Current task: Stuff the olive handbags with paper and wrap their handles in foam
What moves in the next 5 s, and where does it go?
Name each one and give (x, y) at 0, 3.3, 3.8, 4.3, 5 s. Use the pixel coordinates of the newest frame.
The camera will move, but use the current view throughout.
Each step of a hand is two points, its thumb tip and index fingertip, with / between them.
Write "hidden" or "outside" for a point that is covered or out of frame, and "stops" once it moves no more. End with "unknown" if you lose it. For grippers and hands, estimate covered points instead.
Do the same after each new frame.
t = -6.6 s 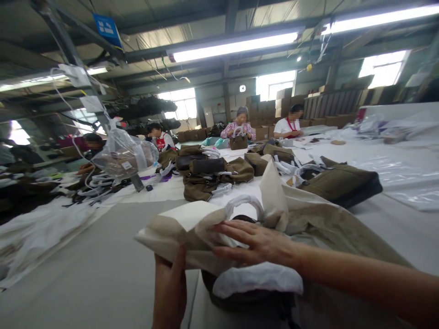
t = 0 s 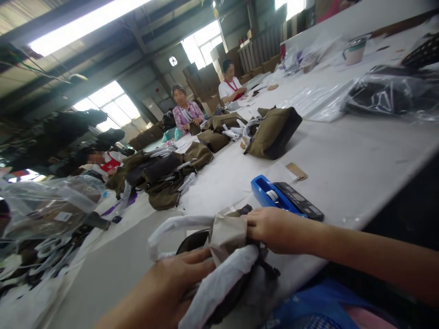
olive handbag with white-wrapped handles: (216, 270) (223, 263) (223, 260) (214, 301) (234, 247)
right hand: (252, 237)/(241, 238) (244, 271)/(243, 276) (243, 245)/(238, 248) (235, 221)/(231, 216) (230, 219)/(224, 220)

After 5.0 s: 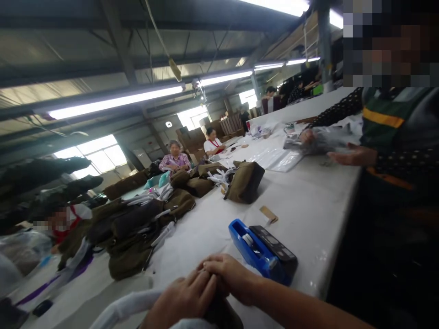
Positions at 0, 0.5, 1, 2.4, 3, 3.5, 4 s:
olive handbag with white-wrapped handles: (209, 311) (208, 302) outside outside outside outside outside
right hand: (203, 268)/(199, 272) (198, 271)/(200, 273) (209, 256)/(207, 253) outside/(216, 313) (189, 310)/(180, 295) (186, 326)/(171, 312) (184, 305)/(168, 286)

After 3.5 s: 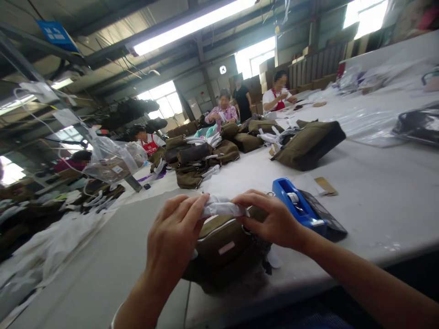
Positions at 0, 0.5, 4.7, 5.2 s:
white serrated foam strip: hidden hidden (219, 212) (220, 221)
left hand: (209, 214)/(209, 196) (207, 207)/(202, 216) unknown
right hand: (239, 216)/(230, 204) (231, 210)/(221, 194) (225, 215)/(223, 213) (222, 224)/(224, 221)

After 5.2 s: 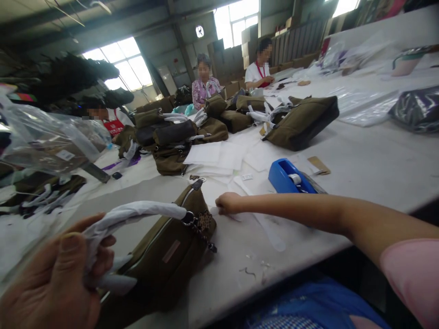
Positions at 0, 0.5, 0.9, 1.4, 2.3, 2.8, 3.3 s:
olive handbag with white-wrapped handles: hidden (207, 269) (224, 302) (219, 304) outside outside (218, 311)
white serrated foam strip: (215, 210) (265, 217) (254, 257) (238, 246) (173, 218) (172, 222) (169, 235)
right hand: (218, 213)/(219, 209) (248, 209)/(245, 217) (207, 241)/(213, 251) (199, 239)/(195, 232) (172, 228)/(180, 231) (177, 233)/(173, 216) (219, 246)/(192, 253)

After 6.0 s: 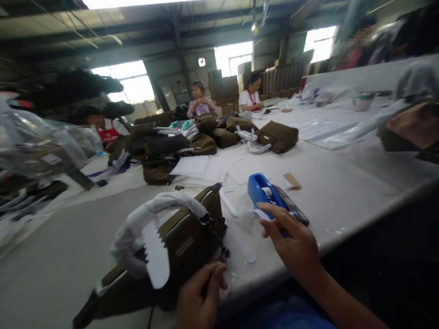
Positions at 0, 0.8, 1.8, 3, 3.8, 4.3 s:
olive handbag with white-wrapped handles: (171, 256) (166, 253) (165, 253) (162, 249) stops
left hand: (225, 269)/(228, 273) (210, 239)/(202, 228) (200, 244)/(202, 237) (203, 245)/(199, 233) (188, 235)/(186, 234) (214, 229)/(217, 223)
right hand: (260, 226)/(255, 218) (219, 245)/(214, 247) (234, 223)/(225, 222) (229, 231)/(221, 230) (244, 220)/(241, 216) (230, 224)/(228, 220)

